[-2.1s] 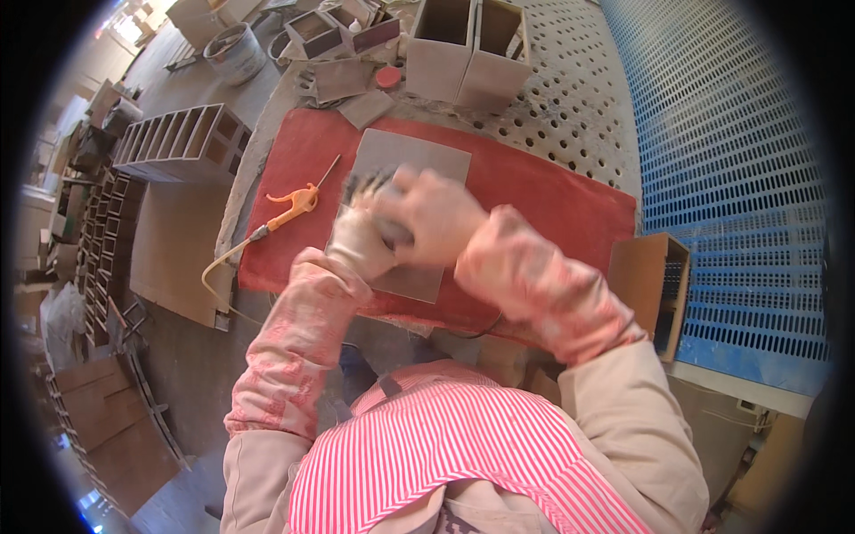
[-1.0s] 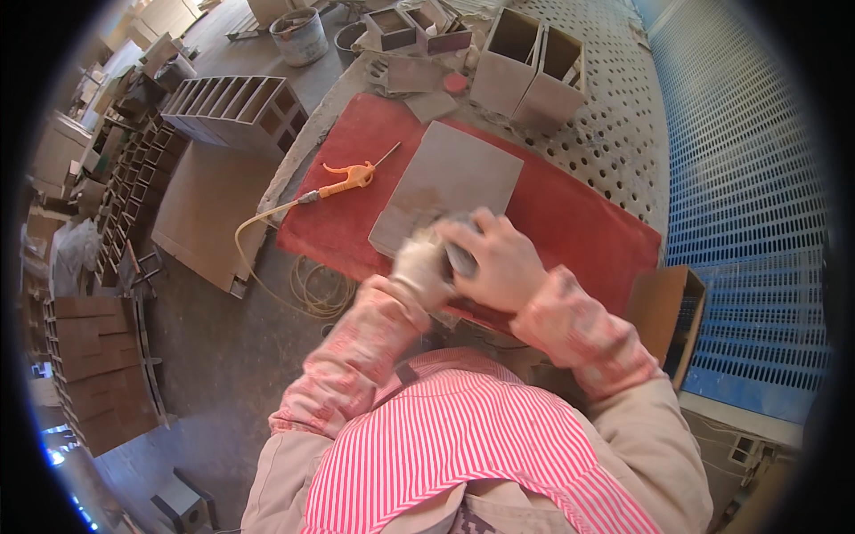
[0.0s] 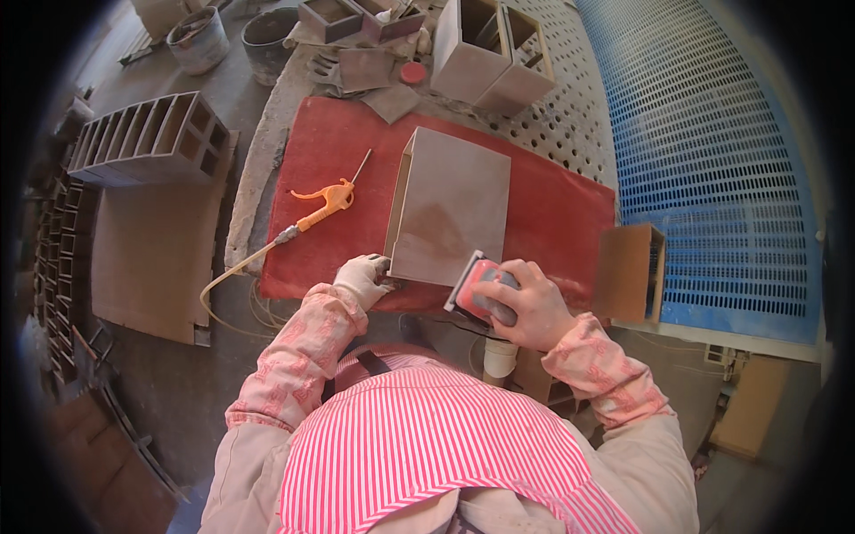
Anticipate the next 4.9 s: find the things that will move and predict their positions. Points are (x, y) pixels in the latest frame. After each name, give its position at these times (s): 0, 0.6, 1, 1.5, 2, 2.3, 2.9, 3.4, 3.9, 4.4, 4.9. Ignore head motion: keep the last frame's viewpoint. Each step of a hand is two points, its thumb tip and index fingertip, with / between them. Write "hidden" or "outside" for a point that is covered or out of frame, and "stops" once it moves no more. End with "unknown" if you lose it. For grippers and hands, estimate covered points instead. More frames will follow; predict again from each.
red and gray palm sander: (482, 291) (487, 254) (486, 277) (469, 245) (417, 271) (423, 225) (387, 270) (403, 257) (487, 268) (453, 214) (488, 199)
left hand: (390, 288)/(392, 267) (355, 240)/(355, 227) (476, 288)/(493, 235) (467, 261)/(483, 205) (443, 280)/(449, 246) (420, 230)/(420, 204) (404, 246)/(407, 231) (399, 273)/(418, 221) (472, 281)/(503, 241) (442, 226)/(465, 180) (476, 219)/(494, 190)
right hand: (490, 315)/(468, 288) (481, 264)/(489, 220) (535, 268)/(545, 249) (545, 268)/(554, 252) (420, 258)/(409, 241) (426, 204)/(416, 190) (389, 249)/(379, 227) (481, 220)/(471, 208) (547, 283)/(546, 275) (571, 297)/(566, 288) (488, 173)/(476, 172)

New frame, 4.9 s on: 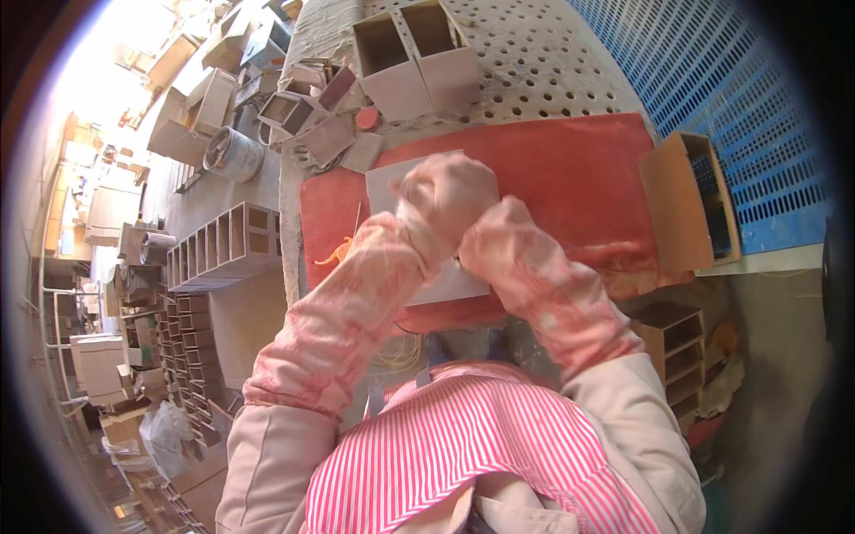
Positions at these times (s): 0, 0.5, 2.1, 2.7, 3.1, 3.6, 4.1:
red and gray palm sander: (441, 207) (418, 217) (427, 224) (407, 260) (369, 179) (413, 210) (440, 231)
gray-brown wooden organizer box: (430, 230) (430, 230) (430, 230) (430, 230) (458, 229) (464, 227) (453, 230)
left hand: (453, 227)/(458, 191) (432, 215)/(437, 184) (375, 211)/(391, 196) (410, 318)/(381, 280) (438, 312)/(437, 292) stops
right hand: (399, 194)/(408, 191) (385, 201)/(381, 184) (401, 204)/(386, 190) (411, 265)/(403, 230) (368, 173)/(362, 150) (421, 208)/(405, 180) (454, 241)/(437, 210)

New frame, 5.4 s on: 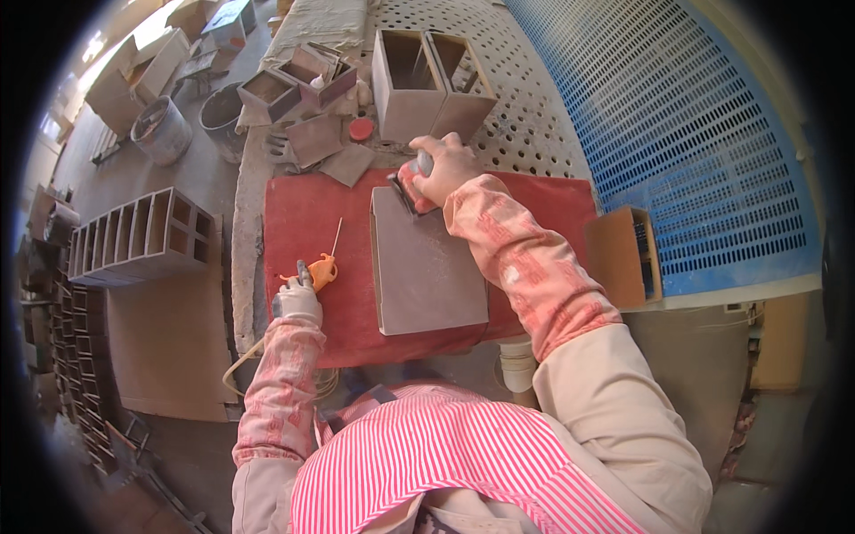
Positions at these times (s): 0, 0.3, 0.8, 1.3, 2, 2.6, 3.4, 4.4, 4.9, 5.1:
red and gray palm sander: (414, 184) (498, 238) (532, 286) (424, 247) (394, 298) (372, 186) (372, 317) (439, 308) (396, 187) (404, 267)
orange air blow gun: (319, 272) (316, 334) (345, 253) (328, 339) (296, 365) (319, 385) (291, 363) (303, 343) (328, 357) (322, 358)
left hand: (310, 303)/(295, 266) (315, 346)/(307, 322) (345, 278)/(323, 277) (333, 356)/(319, 349) (307, 384)/(298, 366) (325, 400)/(316, 386) (295, 379)/(289, 365) (305, 358)/(299, 345) (328, 375)/(316, 360) (321, 377)/(310, 358)
right hand: (419, 182)/(415, 151) (503, 244)/(508, 203) (540, 296)/(551, 255) (427, 240)/(419, 209) (402, 299)/(390, 275) (376, 176)/(361, 147) (378, 327)/(360, 308) (438, 312)/(425, 292) (398, 186)/(390, 162) (406, 268)/(390, 244)

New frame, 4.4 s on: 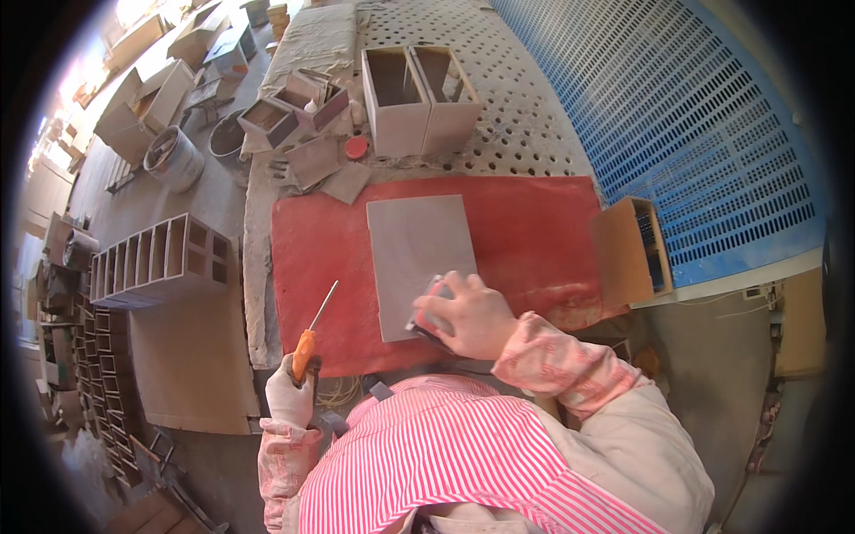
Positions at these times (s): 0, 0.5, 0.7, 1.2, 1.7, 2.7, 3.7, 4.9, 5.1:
red and gray palm sander: (434, 314) (388, 200) (398, 276) (529, 332) (580, 327) (431, 259) (430, 180) (419, 183) (423, 199)
gray-brown wooden organizer box: (422, 263) (422, 263) (422, 263) (422, 263) (455, 262) (438, 248) (457, 248) stops
orange air blow gun: (305, 351) (327, 365) (319, 364) (320, 294) (326, 297) (339, 301) stops
left hand: (312, 367)/(307, 355) (334, 382)/(323, 368) (327, 384)/(316, 366) (325, 321)/(307, 285) (421, 249)/(431, 247) (451, 297)/(455, 285) (455, 294)/(462, 284) (456, 297)/(462, 288) (452, 296)/(456, 287)
right hand: (433, 317)/(419, 298) (390, 199)/(381, 177) (400, 277)/(383, 255) (536, 346)/(545, 305) (582, 345)/(605, 298) (432, 252)/(414, 210) (416, 173)/(421, 133) (416, 177)/(423, 136) (413, 179)/(416, 140)

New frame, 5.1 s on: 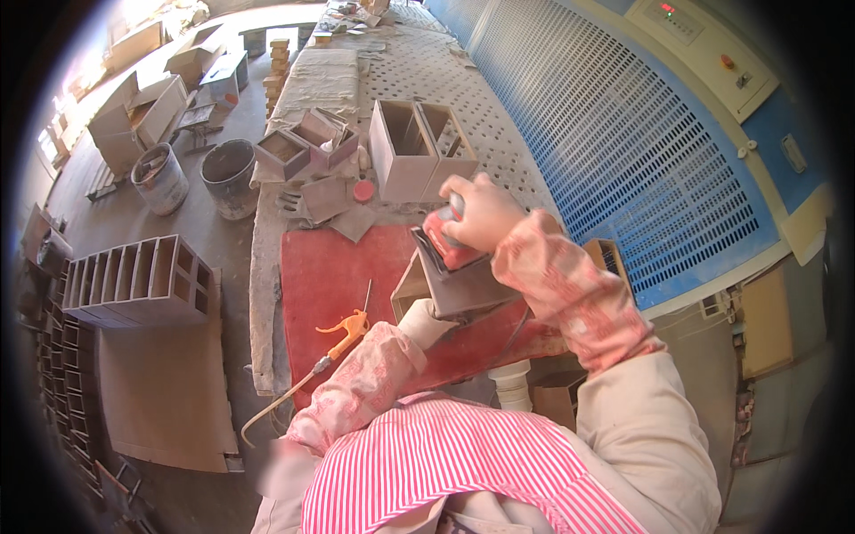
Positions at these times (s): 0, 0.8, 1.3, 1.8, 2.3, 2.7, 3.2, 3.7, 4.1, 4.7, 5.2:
red and gray palm sander: (448, 236) (452, 232) (497, 259) (492, 292) (450, 281) (462, 281) (521, 273) (523, 274) (490, 255) (459, 236) (463, 249)
gray-brown wooden organizer box: (457, 282) (447, 285) (452, 282) (448, 284) (449, 293) (491, 286) (430, 288) (413, 298) (411, 289) (407, 287) (479, 282)
left hand: (457, 324)/(459, 316) (442, 324)/(445, 311) (440, 322)/(444, 311) (442, 323)/(446, 314) (430, 318)/(429, 297) (474, 276)/(461, 220) (521, 275)/(531, 236) (517, 274)/(521, 233) (488, 261)/(495, 223) (462, 226)/(462, 192) (477, 226)/(453, 192)
right hand: (442, 219)/(443, 187) (451, 226)/(445, 195) (493, 248)/(489, 220) (496, 288)/(482, 256) (452, 275)/(438, 236) (519, 272)/(515, 229) (452, 306)/(462, 270) (441, 315)/(448, 285) (445, 315)/(455, 282) (444, 312)/(454, 284) (516, 284)/(503, 248)

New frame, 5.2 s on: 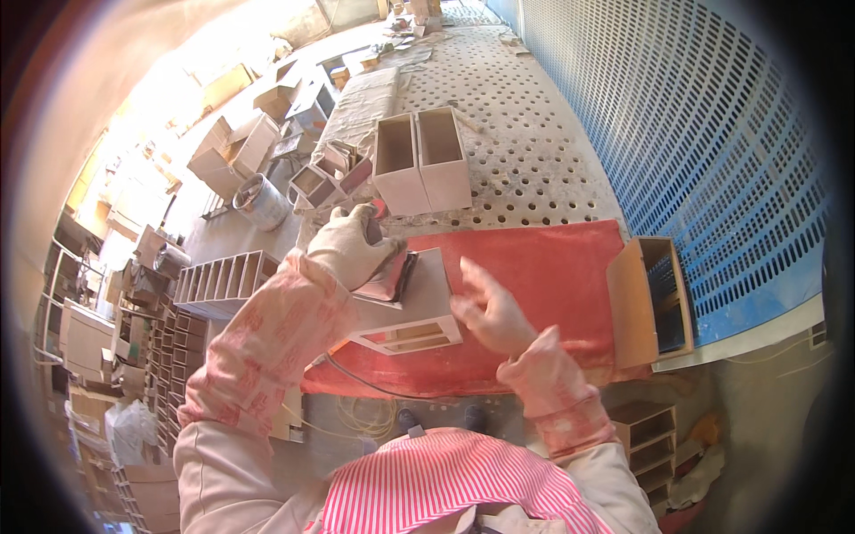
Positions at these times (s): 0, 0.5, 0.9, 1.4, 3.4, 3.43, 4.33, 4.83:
red and gray palm sander: (383, 267) (383, 261) (423, 298) (429, 284) (405, 258) (389, 254) (355, 320) (354, 263)
gray-brown wooden organizer box: (405, 300) (413, 299) (421, 300) (422, 302) (433, 298) (433, 299) (416, 295) (427, 300)
left hand: (391, 243)/(375, 211) (390, 335)/(393, 318) (406, 347)/(412, 333) (402, 347)/(408, 334) (410, 343)/(414, 328) (409, 342)/(414, 327) (405, 331)/(412, 315) (410, 341)/(414, 327)
right hand: (443, 304)/(460, 261) (373, 248)/(389, 218) (427, 294)/(423, 259) (436, 290)/(416, 256) (409, 259)/(411, 225) (388, 248)/(391, 217) (361, 317)/(351, 283) (346, 257)/(351, 230)

